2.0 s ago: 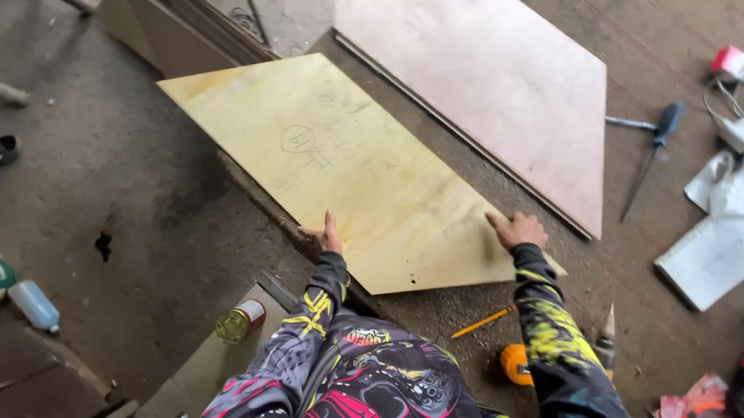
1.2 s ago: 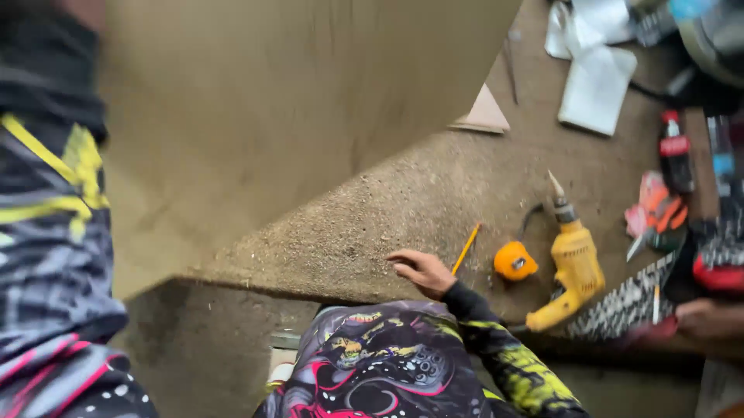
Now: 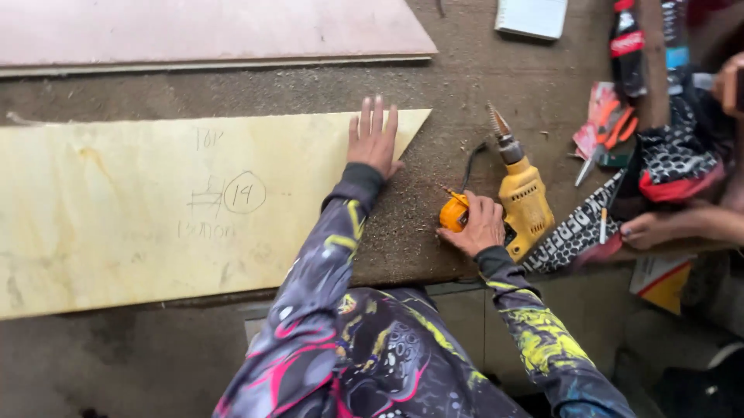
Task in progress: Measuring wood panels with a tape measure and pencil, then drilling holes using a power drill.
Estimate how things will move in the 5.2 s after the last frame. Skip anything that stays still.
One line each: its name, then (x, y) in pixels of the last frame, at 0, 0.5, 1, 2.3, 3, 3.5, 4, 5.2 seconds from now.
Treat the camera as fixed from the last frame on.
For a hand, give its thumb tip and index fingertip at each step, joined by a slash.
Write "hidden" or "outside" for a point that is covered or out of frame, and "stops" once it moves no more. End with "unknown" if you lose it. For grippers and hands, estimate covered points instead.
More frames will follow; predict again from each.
pale yellow plywood panel marked 14: (169, 209) (264, 227) stops
yellow pencil: (455, 196) (432, 171) (431, 155) (414, 139) (412, 139) (411, 140) (415, 145) (434, 111)
orange tape measure: (456, 214) (422, 209) (396, 233) (388, 233) (387, 232) (396, 251) (395, 250) (315, 323)
left hand: (399, 167)/(394, 108) (436, 195)/(425, 164) (413, 222)/(402, 213) (373, 194)/(369, 209) (372, 195)/(369, 210) (388, 206)/(397, 231) (388, 204)/(396, 232) (309, 279)/(317, 281)
right hand: (444, 233)/(468, 191) (424, 226)/(415, 177) (417, 178)/(419, 166) (391, 170)/(393, 165) (390, 168)/(393, 166) (392, 165)/(393, 163) (394, 169)/(397, 167) (415, 99)/(409, 97)

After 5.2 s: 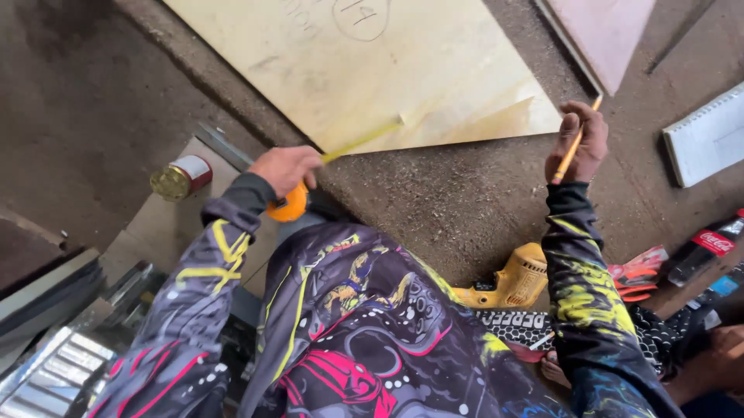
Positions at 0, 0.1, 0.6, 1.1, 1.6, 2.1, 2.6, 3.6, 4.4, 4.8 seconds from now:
yellow pencil: (577, 140) (556, 145) (419, 155) (428, 158) (439, 163) (443, 160) (429, 152) (440, 142) (433, 143) (434, 143)
orange tape measure: (286, 201) (293, 202) (295, 199) (278, 199) (307, 200) (306, 198) stops
left hand: (320, 161)/(321, 169) (322, 162)/(320, 178) (328, 163)/(322, 178) (316, 159)/(304, 173) (326, 160)/(314, 167) (326, 157)/(312, 165) (325, 156)/(307, 171) (324, 157)/(310, 166) stops
right hand: (571, 114)/(565, 106) (544, 116)/(534, 113) (401, 144)/(395, 134) (409, 151)/(408, 150) (419, 150)/(418, 155) (423, 151)/(421, 154) (397, 142)/(395, 140) stops

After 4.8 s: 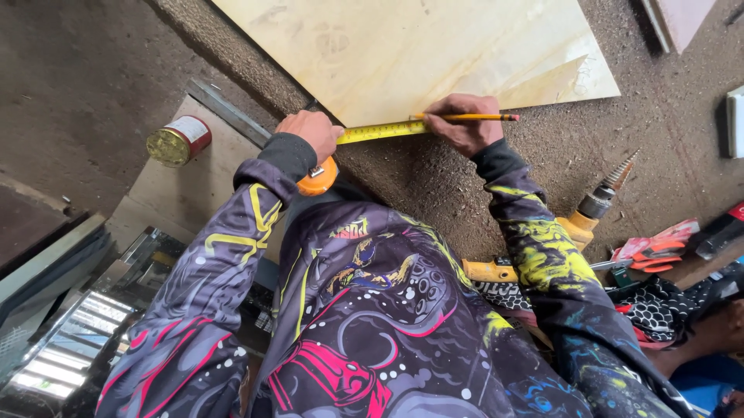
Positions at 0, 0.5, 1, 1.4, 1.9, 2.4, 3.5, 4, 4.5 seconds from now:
yellow pencil: (466, 116) (512, 107) (442, 140) (421, 128) (409, 168) (412, 163) (477, 201) (544, 166) (558, 148)
orange tape measure: (317, 175) (305, 182) (282, 90) outside outside outside outside outside outside
left hand: (340, 130)/(323, 137) (356, 145)/(329, 157) (349, 86)/(324, 84) (381, 11)/outside (401, 11)/outside (404, 9)/outside (461, 3)/outside outside outside
right hand: (424, 118)/(425, 113) (460, 94)/(463, 96) (422, 145)/(429, 138) (397, 118)/(399, 123) (406, 124)/(416, 122) (406, 123)/(412, 124) (483, 164)/(479, 167) (552, 124)/(548, 127) (560, 101)/(556, 107)

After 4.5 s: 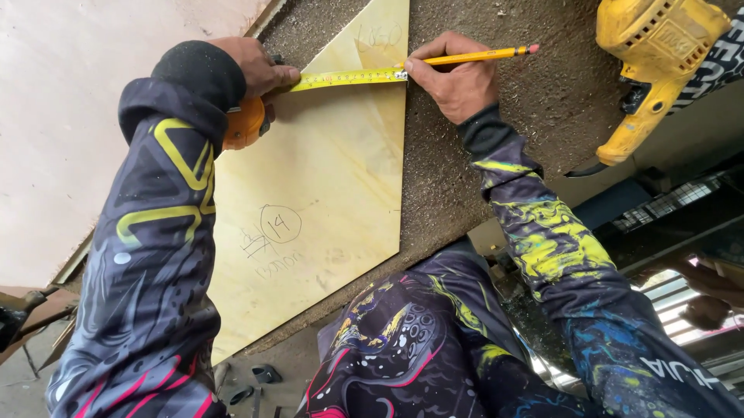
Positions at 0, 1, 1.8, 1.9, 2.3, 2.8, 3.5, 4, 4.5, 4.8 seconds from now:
yellow pencil: (468, 57) (491, 45) (462, 71) stops
orange tape measure: (243, 122) (270, 201) (242, 229) stops
yellow power drill: (657, 41) (657, 41) (658, 13) (664, 19) (736, 78) (579, 168) (572, 163) (533, 180) (523, 207) (533, 194)
left hand: (303, 71)/(257, 94) (329, 147)/(291, 182) (372, 99)/(330, 45) (404, 86)/(347, 14) (422, 87)/(361, 28) (421, 80)/(362, 33) (415, 82)/(362, 32) (384, 90)/(360, 29) (395, 74)/(357, 34) (380, 63)/(350, 29)
right hand: (408, 60)/(415, 62) (428, 41)/(432, 48) (637, 45)/(705, 12) (649, 81)/(665, 32) (734, 181)/(717, 94) (658, 255)/(673, 135) (653, 258)/(667, 112) (628, 271)/(595, 143) (575, 310)/(576, 156) (544, 296)/(592, 132)

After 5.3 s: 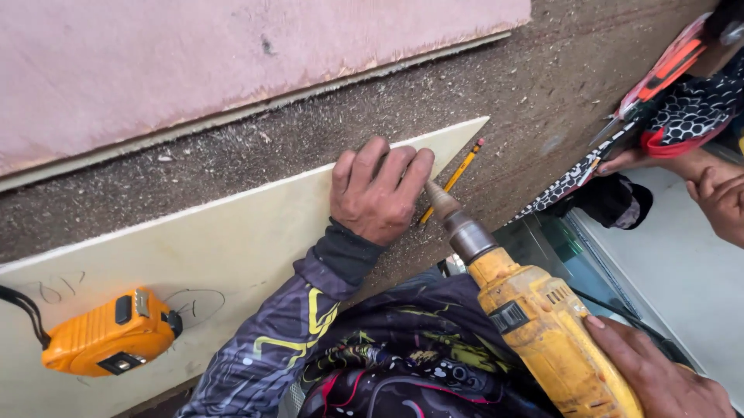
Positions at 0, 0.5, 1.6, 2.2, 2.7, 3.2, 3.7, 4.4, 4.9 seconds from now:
yellow power drill: (549, 343) (541, 342) outside outside outside outside outside outside outside
left hand: (411, 147)/(423, 155) (421, 158)/(423, 136) (319, 296)/(299, 271) (340, 286)/(307, 254) (342, 293)/(307, 254) (303, 299)/(306, 260) (298, 301)/(305, 267) stops
right hand: outside/(586, 309) (562, 399)/(574, 301) outside/(540, 406) outside outside outside/(431, 414) outside/(433, 401) outside/(427, 389) outside/(433, 384)

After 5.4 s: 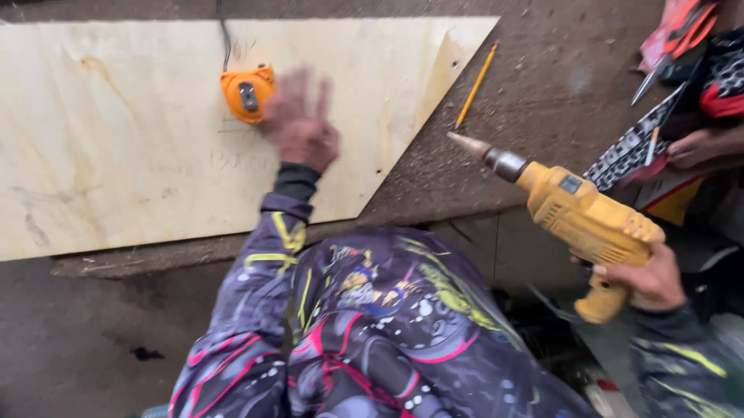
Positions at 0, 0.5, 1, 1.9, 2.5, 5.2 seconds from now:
pale yellow plywood panel marked 14: (198, 134) (198, 134) (198, 134) (228, 117) (201, 113) (89, 189)
yellow pencil: (478, 85) (478, 85) (478, 85) (478, 85) hidden (269, 229)
orange tape measure: (249, 94) (424, 153) (468, 179) (468, 179) (468, 179) hidden
yellow power drill: (587, 221) (565, 130) (564, 125) (571, 129) (571, 129) hidden
left hand: (323, 121)/(324, 76) (415, 160)/(423, 135) (373, 182)/(344, 162) (261, 205)/(269, 202) (127, 235)/(118, 217) (255, 255)/(260, 253)
right hand: (595, 272)/(595, 223) (567, 165)/(543, 137) (549, 157)/(566, 148) (445, 79)/(458, 35) (364, 177)/(373, 142) (160, 242)/(147, 238)

